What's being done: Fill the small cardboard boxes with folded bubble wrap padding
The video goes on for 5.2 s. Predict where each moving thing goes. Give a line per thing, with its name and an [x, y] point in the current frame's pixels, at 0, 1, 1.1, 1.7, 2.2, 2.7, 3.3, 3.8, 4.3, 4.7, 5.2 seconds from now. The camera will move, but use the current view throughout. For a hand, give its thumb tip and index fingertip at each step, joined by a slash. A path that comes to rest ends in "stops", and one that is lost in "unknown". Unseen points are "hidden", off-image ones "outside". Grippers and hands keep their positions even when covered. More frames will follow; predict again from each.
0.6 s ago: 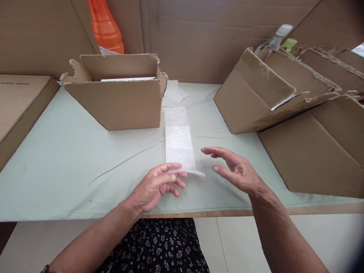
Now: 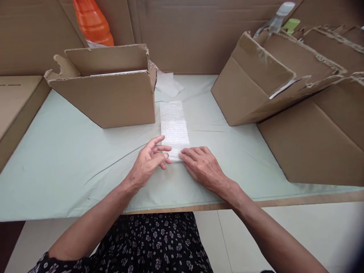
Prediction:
bubble wrap strip: [175, 133] [172, 138] [173, 136] [172, 154] [161, 164] [162, 182] [158, 170] [140, 161] [128, 28] [90, 68] [72, 85]
small open cardboard box with white packet: [111, 89] [111, 89] [111, 89] [111, 89] [111, 89] [111, 89] [111, 89] [111, 89] [111, 89] [104, 92] [96, 92]
left hand: [168, 154]/[164, 138] [166, 149]/[168, 136] [167, 148]/[169, 136] [158, 161]/[163, 150] [161, 174]/[161, 157] [163, 181]/[159, 151] [157, 183]/[162, 157] [102, 137]/[94, 107] [71, 105]/[68, 99] [71, 105]/[69, 101] [68, 107]/[67, 103]
right hand: [186, 159]/[179, 158] [186, 160]/[177, 154] [185, 155]/[176, 149] [181, 164]/[178, 155] [173, 167]/[169, 161] [161, 191]/[162, 151] [165, 169]/[163, 163] [150, 157]/[153, 154] [73, 14]/[82, 13] [73, 62]/[77, 60] [65, 85]/[73, 90]

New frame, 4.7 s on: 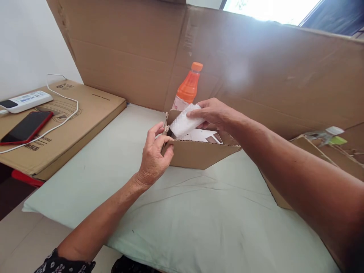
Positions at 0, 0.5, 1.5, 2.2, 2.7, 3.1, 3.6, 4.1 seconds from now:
bubble wrap strip: [187, 121] [173, 129] [170, 131] [240, 192] outside outside outside outside
small open cardboard box with white packet: [197, 146] [193, 145] [184, 144] [241, 210] outside outside outside outside
left hand: [170, 145]/[173, 144] [167, 146]/[172, 145] [170, 158]/[163, 144] [200, 212]/[185, 191] [320, 271]/[321, 236] outside/[323, 259] [271, 261]/[280, 257] [263, 252]/[280, 254]
right hand: [184, 118]/[187, 118] [170, 128]/[174, 135] [211, 156]/[212, 144] outside/[298, 217] unknown

